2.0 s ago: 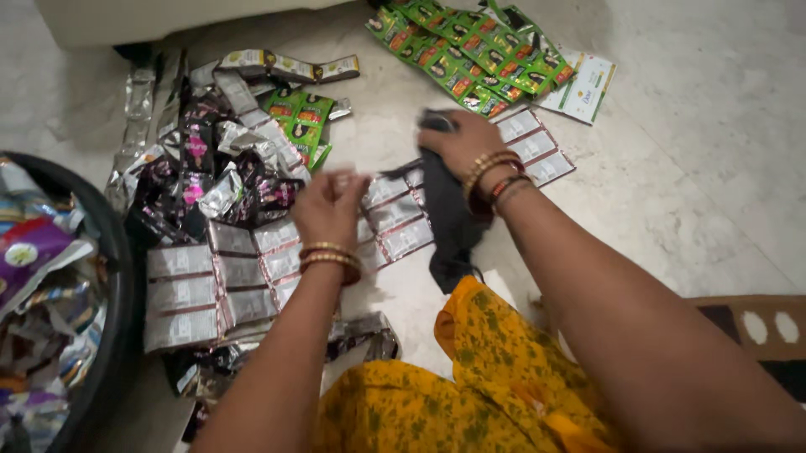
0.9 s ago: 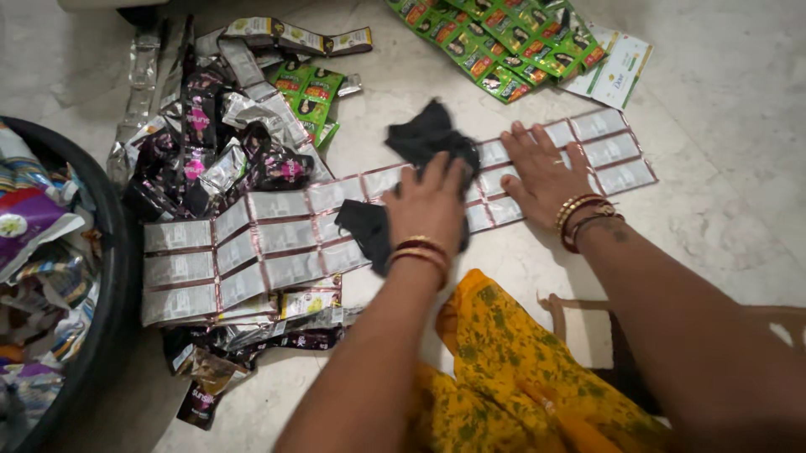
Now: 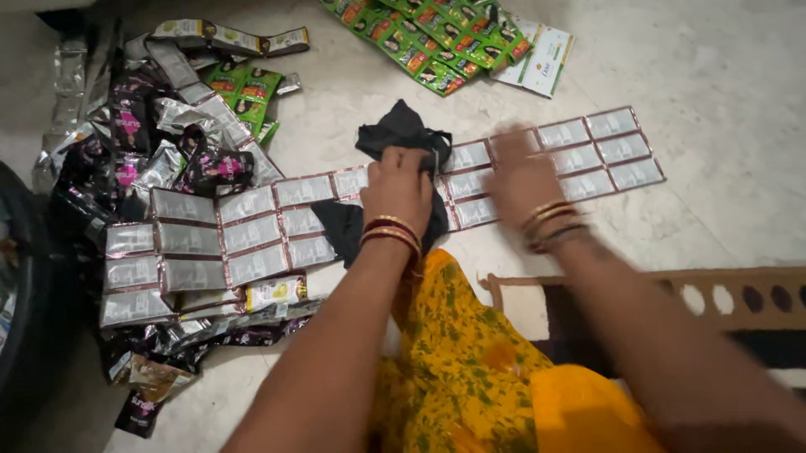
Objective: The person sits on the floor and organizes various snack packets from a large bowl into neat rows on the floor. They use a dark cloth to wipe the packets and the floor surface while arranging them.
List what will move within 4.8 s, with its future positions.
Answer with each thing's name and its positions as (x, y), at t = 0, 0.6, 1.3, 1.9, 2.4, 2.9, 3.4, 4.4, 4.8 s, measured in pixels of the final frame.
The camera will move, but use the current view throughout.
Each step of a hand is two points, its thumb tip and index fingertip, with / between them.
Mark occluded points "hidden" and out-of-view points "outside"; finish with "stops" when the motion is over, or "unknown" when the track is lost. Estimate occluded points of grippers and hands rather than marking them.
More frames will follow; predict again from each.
black cloth: (403, 141) (417, 138) (400, 143) (334, 157) (336, 161) (400, 156) (332, 135) (365, 134) (407, 167)
long sheet of silver-backed yellow and white sachets: (359, 195) (452, 192) (445, 188) (396, 196) (402, 195) (446, 203) (415, 190) (444, 194) (446, 192)
left hand: (428, 177)/(425, 156) (431, 186)/(441, 154) (412, 192)/(422, 165) (352, 201)/(357, 174) (355, 201)/(361, 175) (434, 206)/(432, 173) (357, 180)/(356, 151) (393, 163)/(387, 152) (408, 144)/(395, 154)
right hand: (492, 178)/(500, 139) (483, 192)/(485, 154) (475, 195)/(481, 146) (435, 239)/(424, 196) (451, 229)/(440, 210) (460, 200)/(467, 172) (438, 197)/(454, 146) (500, 192)/(516, 147) (423, 222)/(450, 152)

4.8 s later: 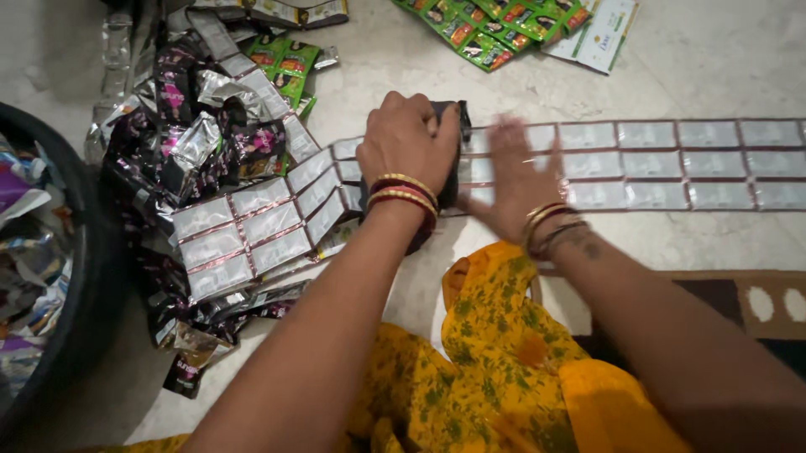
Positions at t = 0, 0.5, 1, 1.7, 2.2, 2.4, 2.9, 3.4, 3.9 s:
black cloth: (446, 141) (418, 106) (375, 134) (354, 194) (318, 137) (311, 143) (310, 226) (323, 246) (278, 236)
long sheet of silver-backed yellow and white sachets: (485, 170) (496, 163) (487, 169) (521, 169) (494, 177) (501, 174) (503, 172) (511, 168) (513, 171)
left hand: (449, 116)/(433, 127) (481, 155)/(478, 125) (418, 180)/(427, 159) (440, 191)/(430, 149) (365, 177)/(349, 148) (358, 166)/(344, 150) (405, 172)/(394, 158) (431, 174)/(424, 166) (365, 175)/(354, 159)
right hand: (457, 201)/(491, 127) (514, 165)/(524, 117) (511, 168)/(523, 120) (441, 226)/(446, 153) (435, 233)/(444, 148) (435, 232)/(443, 147) (433, 232)/(441, 145) (439, 233)/(440, 143) (426, 232)/(436, 143)

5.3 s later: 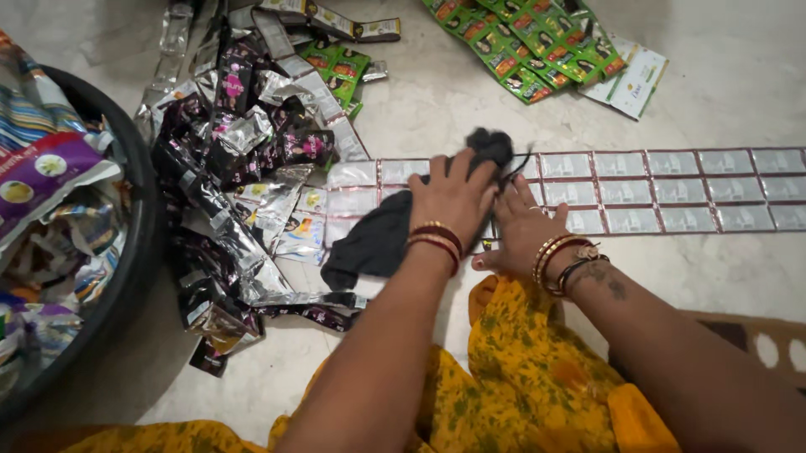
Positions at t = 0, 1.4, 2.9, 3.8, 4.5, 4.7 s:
black cloth: (390, 229) (269, 252) (350, 273) (175, 171) (386, 199) (373, 198)
long sheet of silver-backed yellow and white sachets: (598, 193) (589, 211) (640, 244) (606, 196) (620, 199) (599, 203)
left hand: (491, 193)/(487, 166) (346, 217)/(336, 196) (480, 218)/(432, 189) (305, 122)/(317, 104) (490, 213)/(497, 153) (480, 208)/(482, 160)
right hand: (479, 268)/(495, 190) (508, 216)/(511, 210) (485, 128)/(486, 155) (470, 266)/(466, 196) (486, 240)/(514, 164) (480, 237)/(520, 162)

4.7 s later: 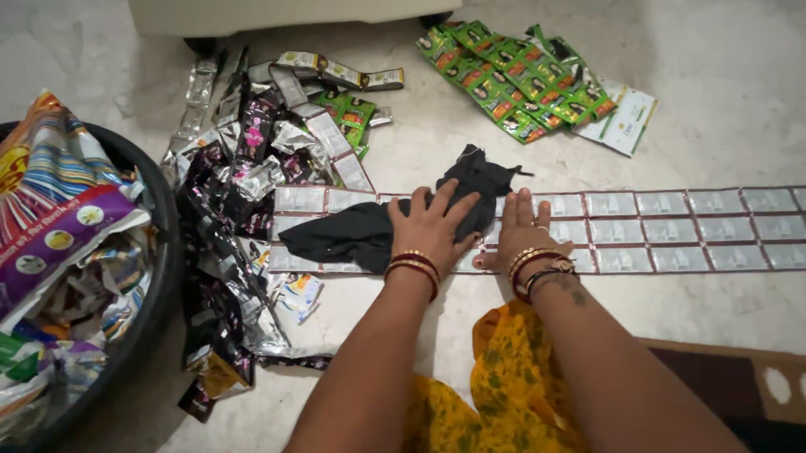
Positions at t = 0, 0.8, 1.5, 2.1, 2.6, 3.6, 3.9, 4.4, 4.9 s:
black cloth: (371, 232) (351, 211) (544, 194) (408, 228) (455, 220) (404, 234) (374, 255) (332, 238) (284, 274)
long sheet of silver-backed yellow and white sachets: (586, 233) (578, 260) (578, 260) (557, 246) (545, 247) (521, 265) (521, 265) (525, 260) (514, 256)
left hand: (473, 238)/(473, 193) (300, 166)/(307, 199) (473, 183)/(481, 168) (385, 252)/(373, 212) (383, 250)/(372, 207) (391, 177)/(379, 145) (344, 182)/(348, 197) (357, 263)/(355, 220) (272, 268)/(264, 231)
right hand: (476, 265)/(511, 193) (401, 211)/(431, 219) (580, 129)/(594, 153) (418, 262)/(413, 229) (442, 248)/(460, 221) (391, 217)/(387, 161) (402, 236)/(398, 198) (426, 300)/(430, 221) (378, 295)/(368, 241)

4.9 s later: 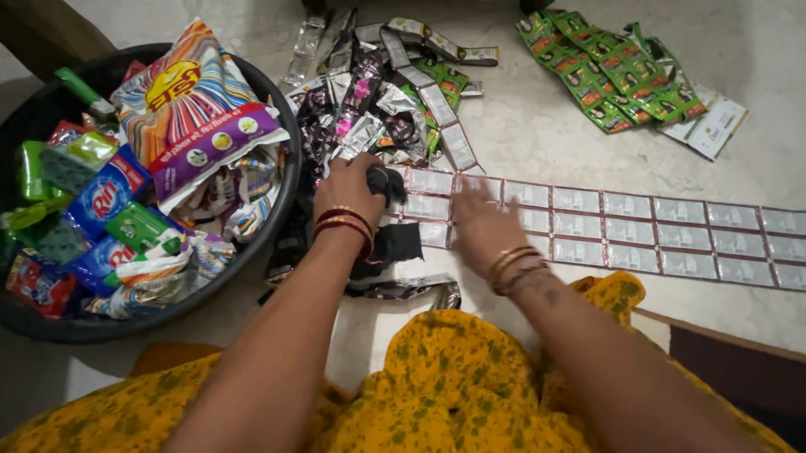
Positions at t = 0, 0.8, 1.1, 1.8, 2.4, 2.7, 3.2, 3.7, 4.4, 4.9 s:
black cloth: (384, 208) (361, 205) (354, 171) (495, 147) (535, 137) (473, 148) (627, 169) (579, 162) (564, 280) (493, 309)
long sheet of silver-backed yellow and white sachets: (598, 229) (584, 220) (610, 226) (683, 226) (659, 214) (642, 207) (668, 211) (669, 209) (701, 220) (705, 210)
left hand: (376, 200)/(374, 166) (361, 193)/(350, 160) (355, 167)/(337, 127) (500, 158)/(487, 118) (467, 182)/(467, 155) (462, 189)/(453, 173) (465, 187)/(467, 152) (469, 186)/(471, 150) (514, 220)/(516, 186) (532, 143)/(553, 115)
right hand: (458, 246)/(457, 196) (438, 208)/(438, 195) (471, 153)/(464, 145) (615, 186)/(641, 171) (516, 163)/(535, 155) (474, 186)/(481, 172) (592, 211)/(597, 205) (592, 180)/(601, 170) (558, 244)/(540, 238) (596, 179)/(652, 134)

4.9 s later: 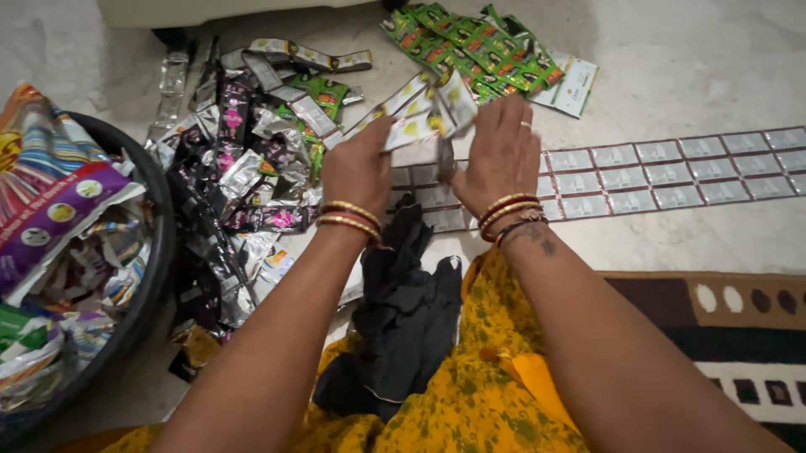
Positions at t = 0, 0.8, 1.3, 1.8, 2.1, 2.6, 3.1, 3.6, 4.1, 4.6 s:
black cloth: (403, 321) (403, 321) (403, 321) (403, 321) (406, 313) (409, 269) (401, 258) (406, 268) (402, 264) (397, 262)
long sheet of silver-backed yellow and white sachets: (554, 176) (539, 139) (521, 179) (521, 185) (533, 185) (531, 184) (525, 200) (521, 192) (534, 189) (521, 187)
left hand: (383, 150)/(392, 119) (395, 183)/(387, 151) (425, 219)/(439, 170) (384, 193)/(384, 162) (398, 263)/(380, 219) (409, 170)/(396, 132) (380, 156)/(362, 128) (397, 176)/(403, 133) (530, 174)/(534, 141) (398, 151)/(396, 121)
right hand: (454, 170)/(484, 117) (646, 142)/(632, 111) (648, 187)/(658, 174) (512, 213)/(531, 178) (440, 217)/(438, 167) (434, 222)/(420, 162) (432, 224)/(413, 168) (470, 214)/(482, 133) (516, 219)/(551, 154) (513, 221)/(528, 163)

